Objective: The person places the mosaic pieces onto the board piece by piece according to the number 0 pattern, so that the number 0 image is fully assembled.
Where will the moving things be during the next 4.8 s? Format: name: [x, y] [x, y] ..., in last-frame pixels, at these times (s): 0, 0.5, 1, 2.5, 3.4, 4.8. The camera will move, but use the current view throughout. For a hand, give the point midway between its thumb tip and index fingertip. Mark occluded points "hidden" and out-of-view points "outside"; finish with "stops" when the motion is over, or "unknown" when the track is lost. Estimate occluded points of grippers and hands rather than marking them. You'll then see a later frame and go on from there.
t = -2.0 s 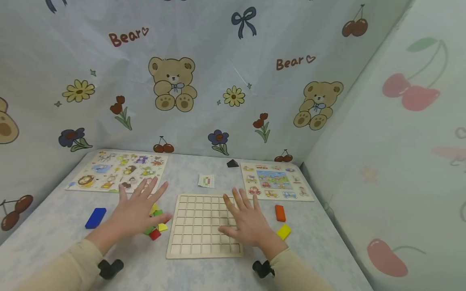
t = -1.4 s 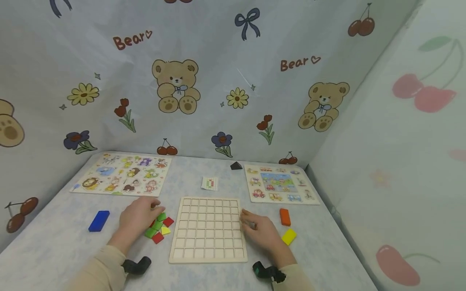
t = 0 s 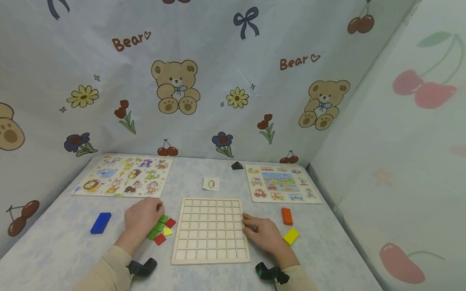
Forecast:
yellow quarter-circle tile: [168, 209] [179, 210] [200, 210] [205, 210] stops
red square tile: [170, 223] [170, 223] [170, 223] [170, 223] [171, 221] [205, 207]
left hand: [163, 212] [180, 207] [204, 206] [173, 210] [174, 224] [208, 210]

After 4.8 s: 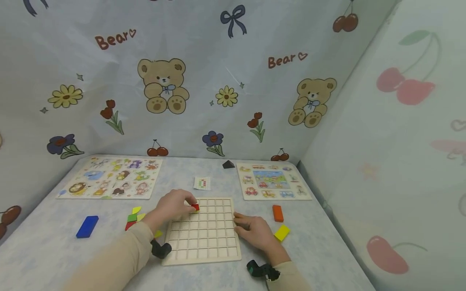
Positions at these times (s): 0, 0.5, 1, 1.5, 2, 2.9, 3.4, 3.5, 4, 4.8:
yellow quarter-circle tile: [136, 210] [136, 210] [136, 210] [136, 210] [138, 209] [158, 205] [202, 205] [206, 206] [213, 211] [211, 210]
left hand: [199, 210] [206, 212] [184, 199] [137, 207] [139, 210] [162, 201] [203, 203] [209, 203] [215, 208] [165, 204]

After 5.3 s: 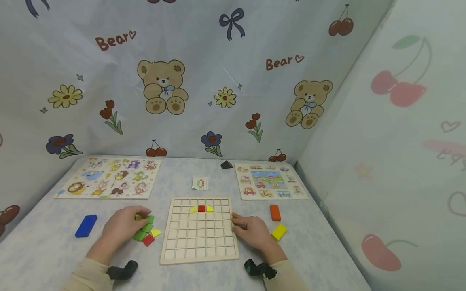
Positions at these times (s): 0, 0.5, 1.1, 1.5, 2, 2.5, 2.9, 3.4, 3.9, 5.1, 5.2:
green square tile: [149, 219] [150, 218] [156, 217] [176, 215] [193, 218] stops
left hand: [152, 219] [155, 219] [157, 220] [177, 216] [196, 220] [195, 219] [181, 209] [130, 213] stops

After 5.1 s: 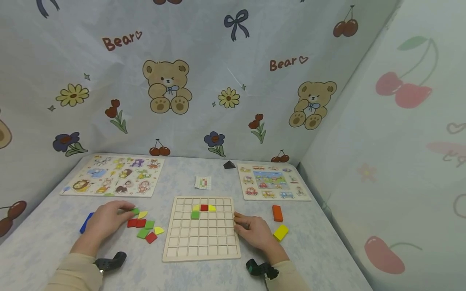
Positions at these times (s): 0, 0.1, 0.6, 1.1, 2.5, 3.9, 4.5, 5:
green square tile: [135, 211] [136, 210] [182, 218] [195, 224] stops
green square tile: [149, 225] [149, 225] [149, 225] [149, 225] [149, 225] [188, 232] [195, 231] [194, 231]
left hand: [136, 212] [137, 212] [184, 220] [197, 229] [148, 215] [189, 235] [197, 236] [169, 211]

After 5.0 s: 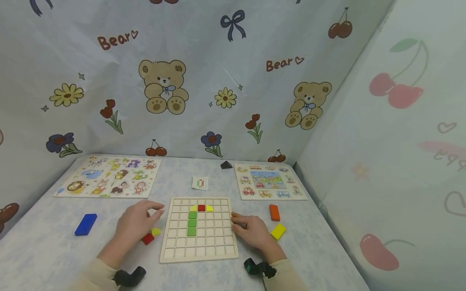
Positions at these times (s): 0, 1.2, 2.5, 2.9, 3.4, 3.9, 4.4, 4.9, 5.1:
yellow quarter-circle tile: hidden [151, 213] [189, 241] stops
left hand: [166, 212] [157, 217] [194, 246] [194, 247] [193, 246] [189, 238] [144, 234] [141, 238] [140, 238]

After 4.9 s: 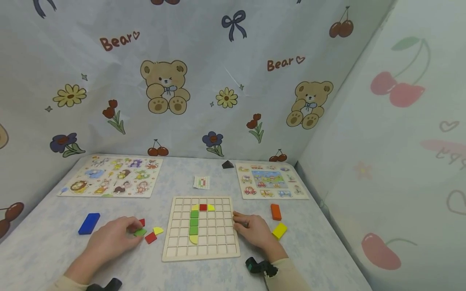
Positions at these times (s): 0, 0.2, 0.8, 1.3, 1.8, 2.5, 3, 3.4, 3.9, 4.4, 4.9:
green square tile: [140, 233] [141, 232] [146, 231] [177, 233] [203, 240] stops
red square tile: [131, 223] [131, 223] [131, 223] [131, 223] [131, 223] [131, 223] [131, 223] [131, 224] [130, 222] [131, 219] [176, 217]
left hand: [143, 237] [143, 237] [147, 237] [177, 238] [205, 245] [203, 242] [135, 212] [131, 227] [132, 225] [134, 222] [179, 221]

